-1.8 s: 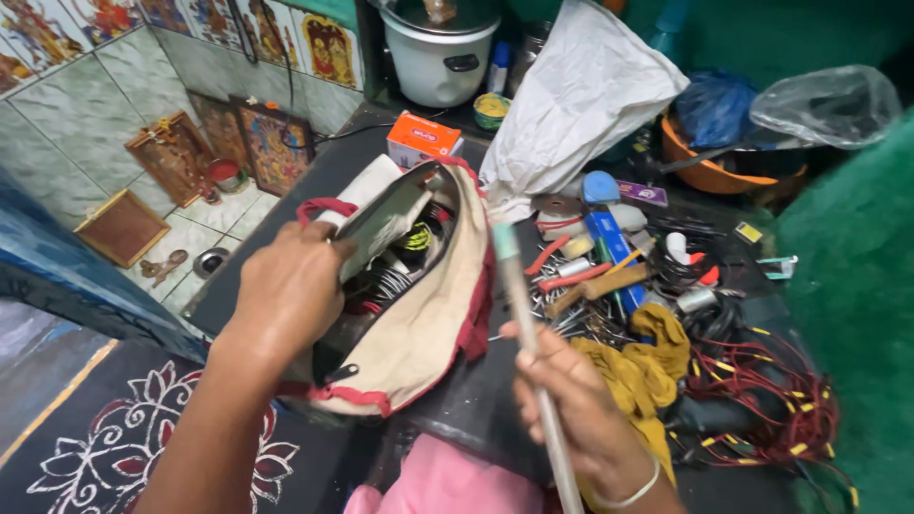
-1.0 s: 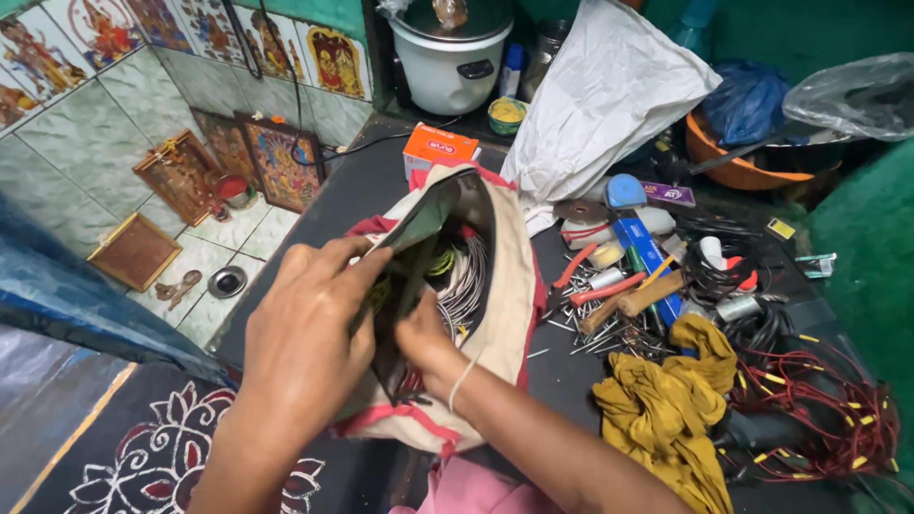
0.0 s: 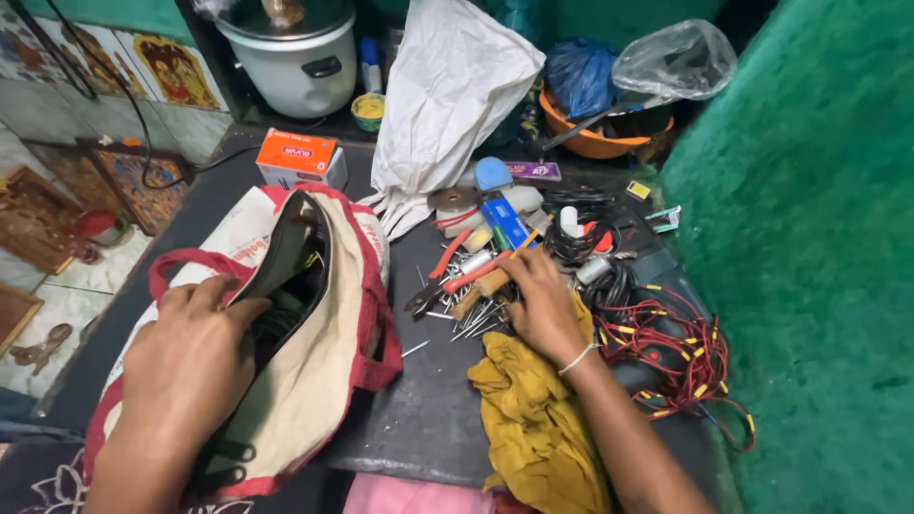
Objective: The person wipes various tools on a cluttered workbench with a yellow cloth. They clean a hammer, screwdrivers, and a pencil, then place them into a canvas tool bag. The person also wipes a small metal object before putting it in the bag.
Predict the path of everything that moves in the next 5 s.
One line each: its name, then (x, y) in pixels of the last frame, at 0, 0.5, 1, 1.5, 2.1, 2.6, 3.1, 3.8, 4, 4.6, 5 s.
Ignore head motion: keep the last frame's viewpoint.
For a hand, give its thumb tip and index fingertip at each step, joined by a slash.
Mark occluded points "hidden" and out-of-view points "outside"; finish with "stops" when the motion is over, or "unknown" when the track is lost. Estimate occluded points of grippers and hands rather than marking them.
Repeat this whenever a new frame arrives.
wooden-handled hammer: (500, 278) (616, 229) (560, 336) (461, 373) (514, 412) (504, 404) (567, 435) (551, 388) (554, 375) (502, 393) (521, 375)
yellow cloth: (536, 421) (536, 421) (536, 421) (546, 427) (540, 394) (541, 439) (598, 408) (749, 426) (746, 427) (601, 395) (592, 414)
left hand: (240, 341)/(263, 303) (421, 363)/(416, 309) (496, 277)/(526, 286) (470, 346)/(477, 303) (499, 368)/(525, 412) (489, 370)/(512, 363) (573, 465)/(579, 408) (510, 431)/(504, 397) (509, 420)/(512, 369) (501, 408)/(486, 342) (486, 414)/(473, 390)
right hand: (515, 305)/(501, 262) (617, 220)/(628, 216) (564, 396)/(563, 377) (546, 390)/(544, 361) (527, 407)/(527, 368) (552, 413)/(545, 388) (660, 343)/(630, 356) outside/(863, 345) (910, 381)/(839, 344) (518, 401)/(519, 367) (564, 364)/(574, 332)

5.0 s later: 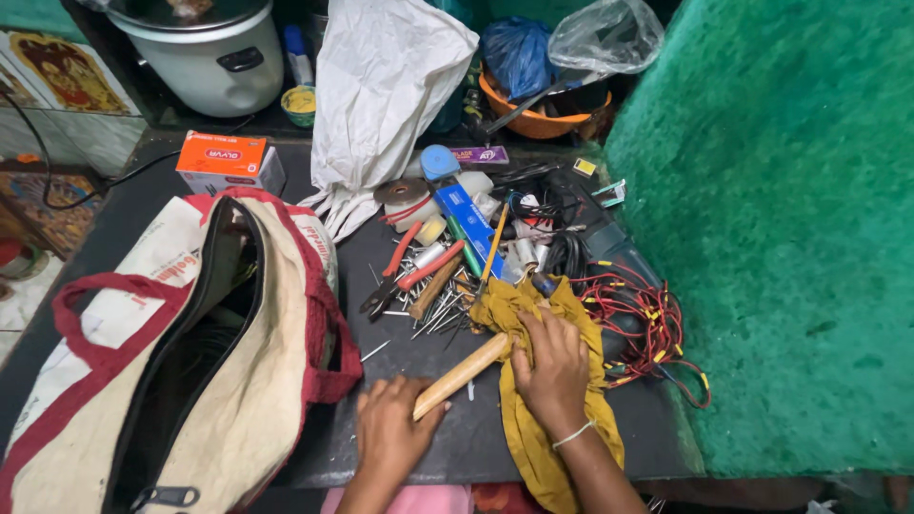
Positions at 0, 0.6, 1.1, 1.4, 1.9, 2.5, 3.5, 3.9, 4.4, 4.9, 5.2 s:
wooden-handled hammer: (478, 363) (481, 315) (500, 336) (519, 319) (516, 328) (500, 348) (496, 348) (519, 335) (526, 331) (506, 322) (483, 344)
yellow cloth: (550, 393) (676, 385) (557, 379) (563, 370) (564, 382) (576, 391) (536, 417) (553, 401) (564, 392) (580, 387) (560, 384)
left hand: (447, 406)/(432, 384) (442, 384)/(436, 386) (460, 354)/(482, 388) (470, 372)/(466, 396) (458, 368)/(464, 394) (444, 357)/(441, 345) (445, 370)/(429, 341) (439, 365)/(440, 349) (468, 383)/(461, 362) (462, 364)/(472, 387) (442, 361)/(459, 396)
right hand: (519, 347)/(526, 314) (781, 342)/(787, 319) (519, 302)/(530, 267) (476, 401)/(468, 358) (471, 406)/(469, 364) (508, 346)/(520, 330) (525, 330)/(528, 307) (451, 409)/(448, 381) (491, 382)/(490, 359) (613, 311)/(621, 294) (488, 336)/(504, 311)

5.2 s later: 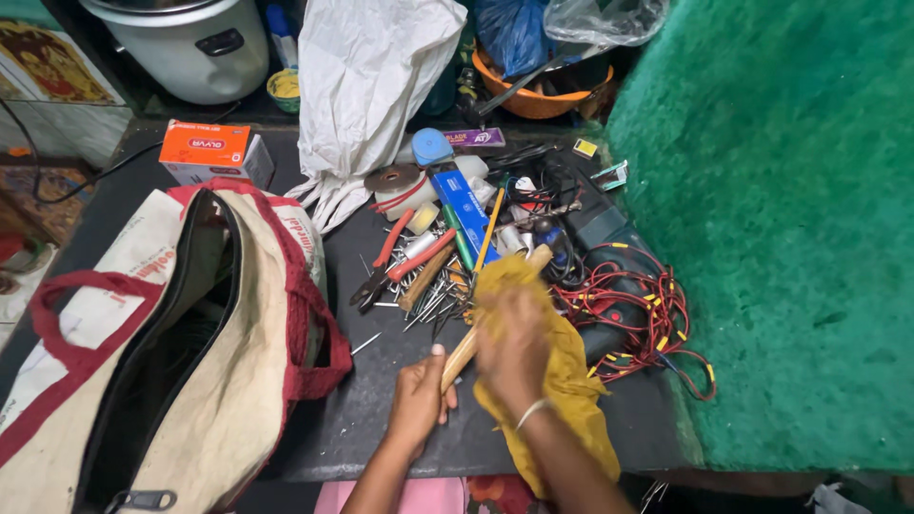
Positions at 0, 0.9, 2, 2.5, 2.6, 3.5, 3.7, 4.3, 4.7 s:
cream canvas tool bag with red trim: (164, 347) (164, 347) (200, 308) (209, 325) (216, 323) (172, 354) stops
wooden-handled hammer: (478, 331) (504, 294) (194, 451) (202, 335) (192, 343) hidden hidden hidden hidden
yellow cloth: (554, 371) (568, 393) (480, 374) (480, 374) (480, 374) (524, 344) (518, 345) (516, 339) (516, 355)
long screwdriver with green handle and yellow shaft: (488, 231) (488, 231) (488, 231) (488, 231) (488, 231) (488, 231) (496, 218) (469, 199) (469, 283)
left hand: (437, 348)/(454, 383) (482, 330)/(475, 315) outside outside outside (455, 316)/(449, 278) (486, 272)/(481, 249) (452, 231)/(440, 226) (447, 297)/(452, 308)
right hand: (482, 323)/(498, 297) (466, 371)/(472, 343) (183, 398)/(166, 393) (183, 316)/(196, 327) (181, 355)/(204, 344) (465, 367)/(478, 317) (463, 386)/(481, 328) (464, 376)/(485, 328) (524, 322)/(515, 305)

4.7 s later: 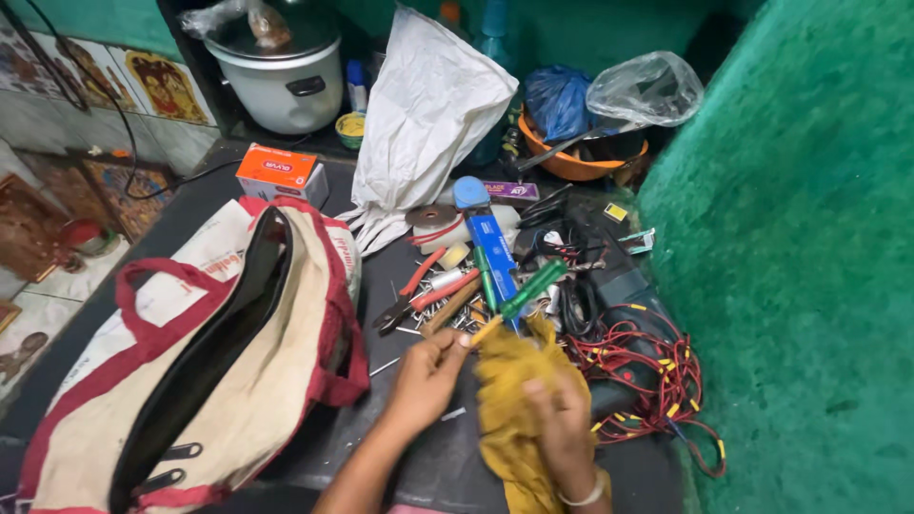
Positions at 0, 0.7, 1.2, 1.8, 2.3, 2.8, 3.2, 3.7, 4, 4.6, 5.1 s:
yellow cloth: (526, 407) (544, 429) (539, 428) (594, 429) (550, 394) (491, 472) (504, 447) (681, 389) (644, 425) (638, 420) (631, 424)
long screwdriver with green handle and yellow shaft: (488, 328) (512, 415) (482, 417) (470, 411) (591, 343) (517, 325) (461, 310) (461, 449) (447, 469) (417, 457) (385, 462)
small white wall plug: (453, 414) (453, 414) (453, 414) (453, 414) (453, 414) (453, 414) (453, 414) (453, 414) (453, 414) (452, 370) (452, 370)
left hand: (467, 340)/(470, 351) (495, 433)/(499, 434) (483, 431)/(474, 420) (464, 430)/(464, 412) (500, 359)/(494, 353) (525, 337)/(523, 298) (478, 303)/(485, 314) (526, 445)/(524, 433) (510, 459)/(518, 429) (481, 431)/(487, 390) (450, 417)/(445, 370)
right hand: (537, 376)/(530, 357) (629, 347)/(571, 342) (544, 401)/(560, 376) (694, 361)/(643, 342) (600, 335)/(597, 303) (482, 358)/(487, 328) (496, 368)/(505, 348) (846, 290)/(839, 271) (657, 324)/(688, 315) stops

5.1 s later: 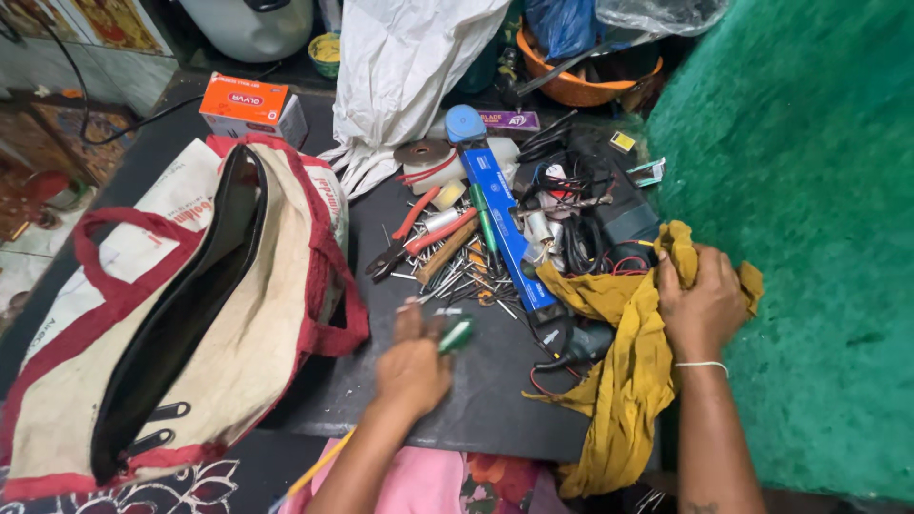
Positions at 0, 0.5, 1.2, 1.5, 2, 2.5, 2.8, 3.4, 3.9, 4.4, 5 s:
yellow cloth: (633, 357) (640, 357) (584, 366) (585, 313) (560, 394) (565, 393) (548, 386) (530, 380) (520, 373) (558, 374) (553, 366)
long screwdriver with green handle and yellow shaft: (386, 403) (445, 296) (506, 367) (441, 314) (467, 281) (437, 300) (426, 336) (427, 395) (391, 378) (494, 307) (488, 320)
left hand: (449, 357)/(441, 312) (483, 297)/(470, 261) (537, 389)/(509, 342) (472, 262)/(491, 254) (496, 277)/(502, 278) (441, 289)/(459, 289) (399, 326)/(408, 317) (385, 467)/(406, 404) (358, 425)/(378, 376) (475, 364)/(486, 341) (470, 377)/(488, 366)
right hand: (664, 256)/(692, 251) (742, 247)/(745, 246) (548, 305)/(544, 321) (669, 243)/(607, 234) (483, 285)/(467, 253) (462, 319)/(464, 296) (471, 354)/(501, 315) (490, 367)/(512, 338) (558, 330)/(558, 320) (491, 354)/(487, 338) (471, 378)/(457, 328)

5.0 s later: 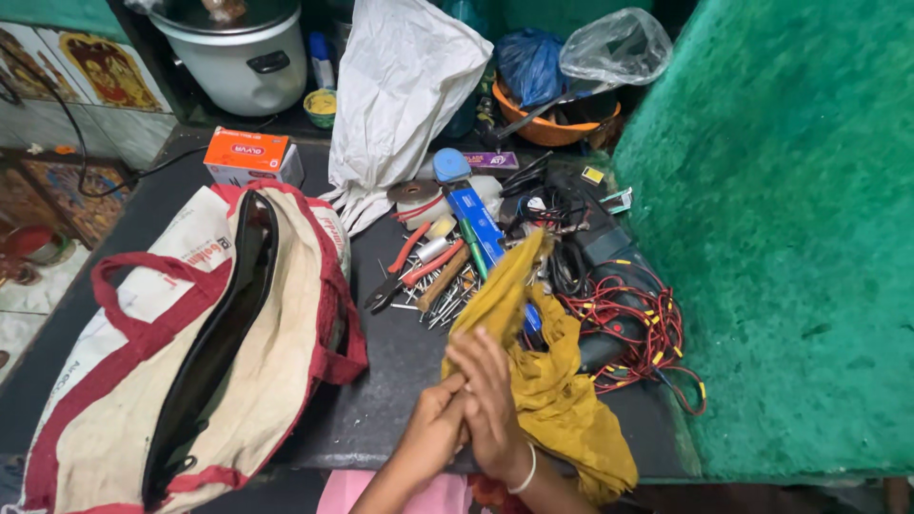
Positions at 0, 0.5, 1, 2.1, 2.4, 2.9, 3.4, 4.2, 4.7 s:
yellow cloth: (550, 371) (552, 350) (541, 345) (546, 355) (536, 325) (531, 281) (519, 264) (543, 249) (552, 262)
long screwdriver with green handle and yellow shaft: (486, 336) (483, 363) (517, 366) (512, 299) (547, 268) (531, 247) (507, 213) (509, 188) (533, 183)
left hand: (473, 390)/(488, 380) (474, 402)/(487, 371) (486, 422)/(499, 388) (488, 350)/(501, 335) (519, 313)/(524, 307) (514, 277)/(519, 293) (488, 238)/(490, 237) (470, 212)/(494, 231) (487, 223)/(502, 263)
right hand: (475, 388)/(459, 343) (493, 367)/(491, 308) (591, 265)/(605, 232) (519, 297)/(525, 296) (542, 278)/(550, 272) (557, 221)/(567, 206) (552, 181)/(561, 166) (491, 224)/(480, 199) (503, 226)/(504, 189)

